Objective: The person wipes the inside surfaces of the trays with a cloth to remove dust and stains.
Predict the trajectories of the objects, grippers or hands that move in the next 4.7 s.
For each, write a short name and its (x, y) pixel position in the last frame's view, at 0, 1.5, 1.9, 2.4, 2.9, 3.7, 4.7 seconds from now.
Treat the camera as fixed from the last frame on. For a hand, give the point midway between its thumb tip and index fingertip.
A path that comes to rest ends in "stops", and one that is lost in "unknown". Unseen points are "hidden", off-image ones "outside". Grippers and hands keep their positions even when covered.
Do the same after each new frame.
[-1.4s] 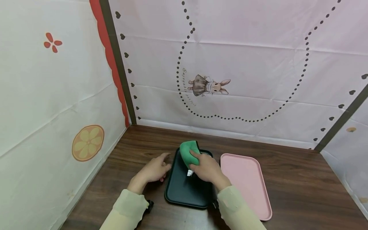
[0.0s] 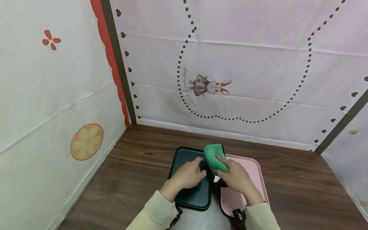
green cleaning cloth: (215, 159) (247, 172) (246, 173) (244, 172) (244, 172) (241, 172) (235, 171)
left hand: (198, 164) (213, 175) stops
right hand: (207, 161) (238, 172) (237, 175) (235, 175) (234, 175) (231, 175) (226, 174)

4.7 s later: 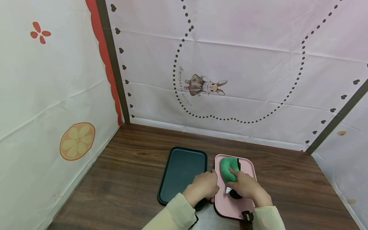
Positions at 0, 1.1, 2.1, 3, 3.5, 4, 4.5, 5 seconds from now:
green cleaning cloth: (229, 171) (225, 170) (224, 167) (224, 165) (224, 165) (224, 165) stops
right hand: (220, 175) (215, 173) (214, 170) (215, 168) (215, 168) (215, 168) (217, 169) (219, 169)

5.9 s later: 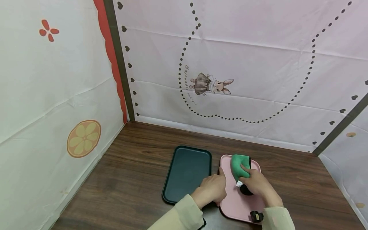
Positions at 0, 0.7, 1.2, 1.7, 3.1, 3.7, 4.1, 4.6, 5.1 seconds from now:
green cleaning cloth: (240, 168) (246, 169) (249, 170) (250, 171) (251, 175) (252, 180) (253, 184) (254, 189) (254, 192)
right hand: (231, 170) (237, 171) (240, 172) (241, 172) (242, 177) (243, 183) (244, 187) (245, 193) (246, 196)

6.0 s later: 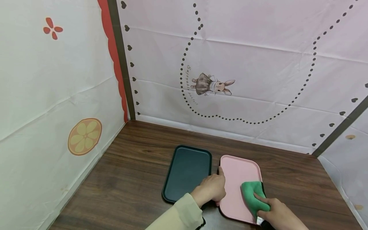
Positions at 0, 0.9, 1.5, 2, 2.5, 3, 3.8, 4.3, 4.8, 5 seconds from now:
green cleaning cloth: (254, 197) (254, 198) (253, 199) (253, 199) (252, 199) (250, 198) (245, 196) (241, 195) (238, 194) (236, 194)
right hand: (246, 201) (245, 205) (245, 208) (245, 207) (244, 207) (241, 205) (235, 203) (232, 202) (228, 202) (226, 201)

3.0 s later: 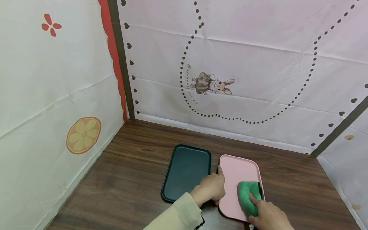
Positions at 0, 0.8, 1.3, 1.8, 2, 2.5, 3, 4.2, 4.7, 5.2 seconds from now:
green cleaning cloth: (250, 197) (244, 195) (240, 195) (237, 194) (235, 193) (232, 191) (232, 190) (232, 189) (231, 188) (231, 183)
right hand: (240, 204) (234, 203) (231, 201) (228, 201) (225, 201) (221, 198) (217, 195) (221, 195) (220, 195) (220, 190)

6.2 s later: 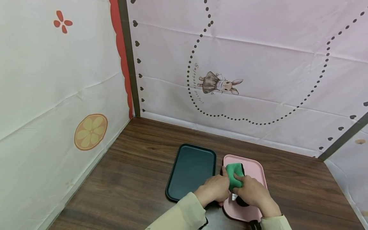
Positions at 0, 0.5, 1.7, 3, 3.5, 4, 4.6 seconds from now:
green cleaning cloth: (235, 176) (234, 173) (232, 164) (232, 163) (233, 164) (235, 165) (243, 167)
right hand: (224, 181) (224, 178) (223, 168) (223, 167) (224, 167) (226, 168) (234, 168)

